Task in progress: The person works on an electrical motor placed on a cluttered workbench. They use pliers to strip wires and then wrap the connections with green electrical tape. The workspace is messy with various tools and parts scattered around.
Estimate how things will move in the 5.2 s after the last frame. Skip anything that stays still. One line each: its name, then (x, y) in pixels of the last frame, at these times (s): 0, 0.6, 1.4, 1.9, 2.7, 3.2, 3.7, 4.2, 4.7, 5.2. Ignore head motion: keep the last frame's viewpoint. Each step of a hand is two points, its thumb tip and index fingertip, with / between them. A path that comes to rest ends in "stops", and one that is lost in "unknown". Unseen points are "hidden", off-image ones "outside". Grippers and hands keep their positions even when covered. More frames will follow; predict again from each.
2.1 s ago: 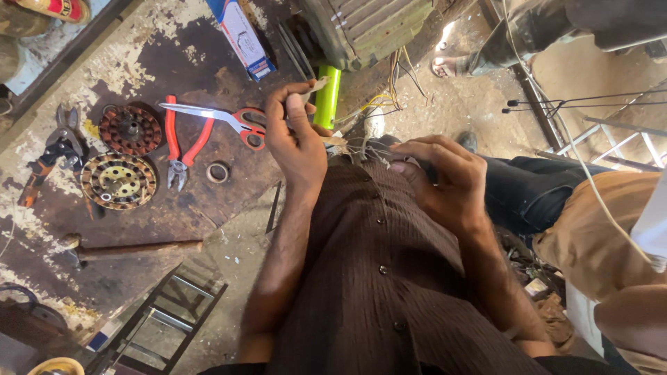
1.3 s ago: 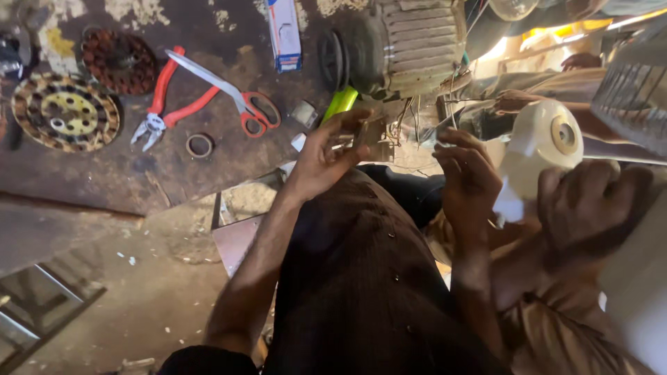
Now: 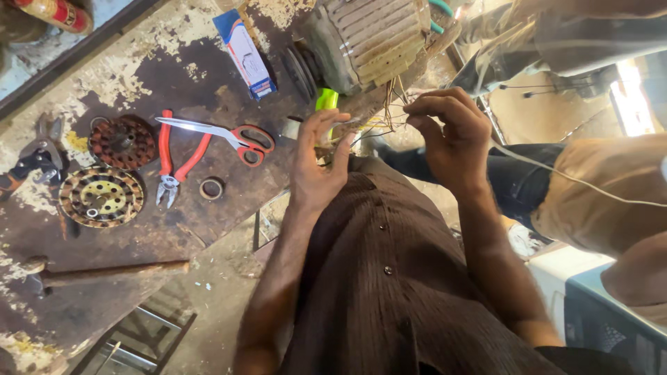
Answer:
curved metal clamp strip: (343, 127) (356, 125) (422, 108) (460, 101) (462, 97) (471, 93) (460, 103) (464, 97) (455, 105) (453, 98)
teal-handled needle-nose pliers: (439, 15) (439, 15) (439, 15) (439, 15) (465, 26) (455, 122) (422, 139) (415, 125) (411, 125) (412, 133)
short piece of thin wire: hidden hidden (400, 107) (414, 76) (423, 90) hidden hidden hidden hidden hidden
left hand: (351, 138)/(330, 109) (364, 137)/(352, 111) (393, 81)/(399, 92) (407, 84)/(402, 81) (412, 72)/(402, 62) (440, 78)/(442, 65) (424, 102)/(426, 89) (431, 104)/(437, 92) (417, 98)/(417, 88) (411, 110)/(411, 100)
right hand: (411, 117)/(412, 106) (406, 127)/(428, 93) (442, 131)/(438, 116) (486, 112)/(484, 107) (465, 29)/(460, 46) (475, 125)/(441, 145) (439, 147)/(413, 165) (431, 125)/(405, 149) (421, 124)/(412, 151) (413, 125)/(404, 151)

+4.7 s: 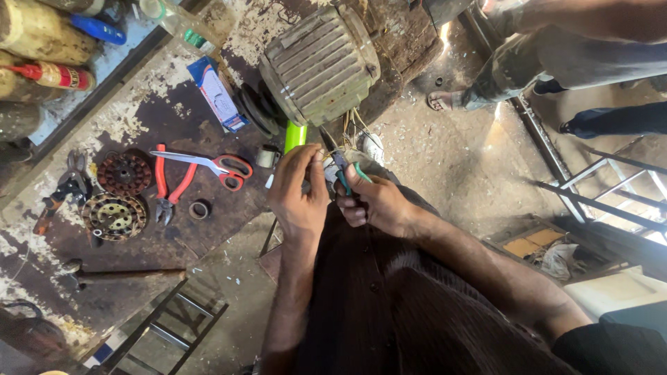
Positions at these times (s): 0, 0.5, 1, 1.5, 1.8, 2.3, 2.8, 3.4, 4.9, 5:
curved metal clamp strip: (357, 159) (358, 151) (340, 147) (351, 134) (321, 151) (257, 216) (231, 195) (214, 171) (198, 183) (198, 183)
teal-handled needle-nose pliers: (343, 168) (346, 174) (344, 195) (339, 182) (313, 190) (277, 235) (266, 221) (261, 164) (231, 189) (228, 188)
short piece of thin wire: hidden hidden hidden (297, 171) (260, 176) (221, 245) (218, 236) hidden (173, 200) (173, 200)
left hand: (318, 154)/(314, 146) (317, 163)/(312, 156) (291, 154)/(283, 148) (286, 161)/(278, 158) (263, 193)/(262, 195) (217, 251)/(213, 249) (202, 233)/(208, 229) (164, 213)/(172, 213) (167, 213)/(167, 206) (169, 213)/(169, 206)
right hand: (351, 168)/(345, 193) (343, 169)/(341, 192) (351, 211)/(341, 201) (337, 196)/(333, 188) (310, 205)/(311, 204) (268, 251)/(290, 250) (253, 241)/(264, 235) (242, 183)/(251, 186) (209, 194)/(217, 213) (208, 194)/(208, 207)

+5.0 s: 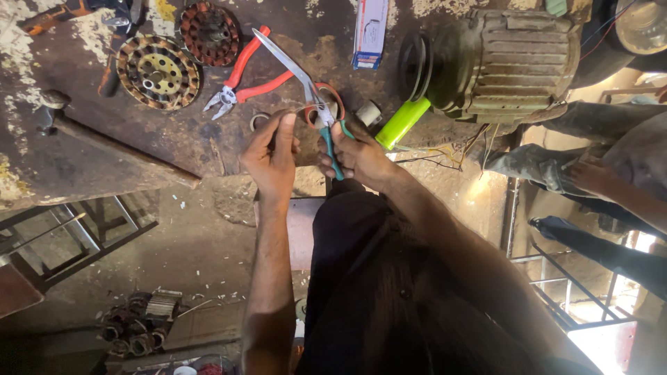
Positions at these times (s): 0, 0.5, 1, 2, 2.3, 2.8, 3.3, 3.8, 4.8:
curved metal clamp strip: (329, 106) (329, 106) (329, 106) (317, 98) (329, 112) (369, 113) (404, 120) (427, 135) (424, 157)
teal-handled needle-nose pliers: (327, 124) (324, 112) (334, 75) (342, 56) stops
short piece of thin wire: (301, 108) (277, 89) hidden hidden hidden hidden hidden hidden hidden
left hand: (289, 120)/(289, 112) (264, 96)/(270, 95) (246, 95)/(259, 103) (285, 97)/(299, 109) (240, 71)/(260, 87) (356, 156)/(357, 139) (399, 168)/(405, 157) (414, 175)/(417, 178) (408, 137)/(408, 110)
right hand: (338, 124)/(319, 136) (333, 132)/(337, 115) (326, 106)/(327, 71) (328, 110)/(328, 99) (328, 122)/(332, 117) (367, 124)/(366, 115) (388, 128)/(387, 120) (412, 139)/(417, 132) (434, 156)/(440, 141)

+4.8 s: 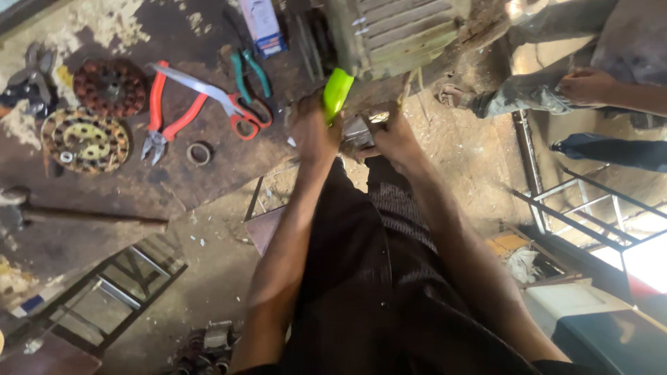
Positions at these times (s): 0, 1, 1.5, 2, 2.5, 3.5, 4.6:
lime green cylindrical capacitor: (336, 94) (435, 117) (470, 98) (467, 105) (462, 100) (487, 108) (477, 130)
curved metal clamp strip: (360, 130) (429, 133) (470, 99) (464, 110) (452, 114) (484, 115) (483, 124)
left hand: (337, 116)/(324, 90) (442, 139)/(423, 87) (476, 108)/(460, 75) (483, 126)/(457, 83) (463, 123)/(439, 91) (484, 120)/(474, 89) (488, 145)/(466, 115)
right hand: (368, 126)/(371, 108) (444, 131)/(422, 84) (491, 113)/(466, 68) (476, 116)/(457, 99) (469, 126)/(455, 81) (496, 133)/(489, 80) (491, 146)/(478, 105)

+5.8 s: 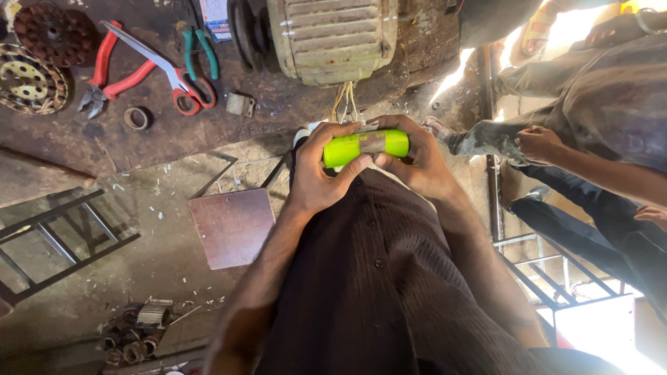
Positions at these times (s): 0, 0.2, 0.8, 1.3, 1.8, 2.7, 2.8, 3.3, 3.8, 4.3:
lime green cylindrical capacitor: (366, 147) (365, 147) (363, 149) (359, 152) (357, 153) (323, 158) (314, 151) (302, 141) (298, 141) (288, 144)
curved metal clamp strip: (372, 142) (370, 141) (369, 144) (366, 148) (363, 149) (334, 158) (328, 155) (322, 144) (316, 143) (299, 148)
left hand: (368, 159)/(356, 129) (366, 159)/(354, 129) (365, 162)/(351, 132) (362, 166)/(348, 135) (359, 167)/(345, 137) (320, 175)/(303, 139) (308, 167)/(292, 129) (309, 166)/(280, 109) (304, 161)/(280, 115) (288, 168)/(275, 117)
right hand: (375, 158)/(375, 126) (373, 159)/(375, 128) (371, 161)/(373, 129) (368, 165)/(371, 131) (363, 167)/(367, 133) (325, 182)/(324, 134) (320, 178)/(324, 132) (309, 166)/(316, 122) (307, 161)/(318, 130) (300, 172)/(329, 108)

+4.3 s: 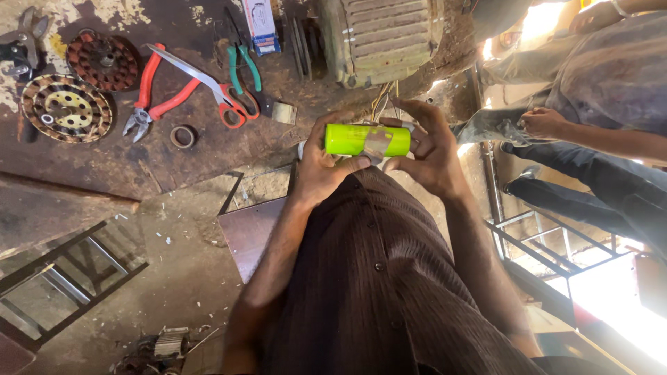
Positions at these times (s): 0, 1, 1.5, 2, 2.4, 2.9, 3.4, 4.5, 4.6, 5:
lime green cylindrical capacitor: (367, 141) (366, 140) (360, 135) (368, 141) (374, 152) (369, 150) (371, 155) (379, 135) (384, 128) (412, 134)
curved metal clamp strip: (377, 144) (393, 143) (385, 138) (385, 152) (383, 174) (379, 160) (377, 165) (388, 137) (392, 132) (405, 133)
left hand: (366, 163)/(348, 118) (377, 155)/(348, 128) (369, 146)/(342, 125) (374, 161)/(354, 118) (370, 171)/(358, 139) (370, 164)/(352, 142) (378, 170)/(362, 145) (388, 151)/(369, 125) (396, 145)/(372, 122) (415, 171)/(403, 138)
right hand: (385, 165)/(406, 103) (378, 160)/(399, 140) (383, 137)/(392, 137) (374, 157)/(384, 106) (373, 181)/(377, 114) (371, 163)/(377, 125) (375, 171)/(382, 115) (418, 130)/(395, 112) (426, 145)/(395, 113) (426, 127)/(398, 115)

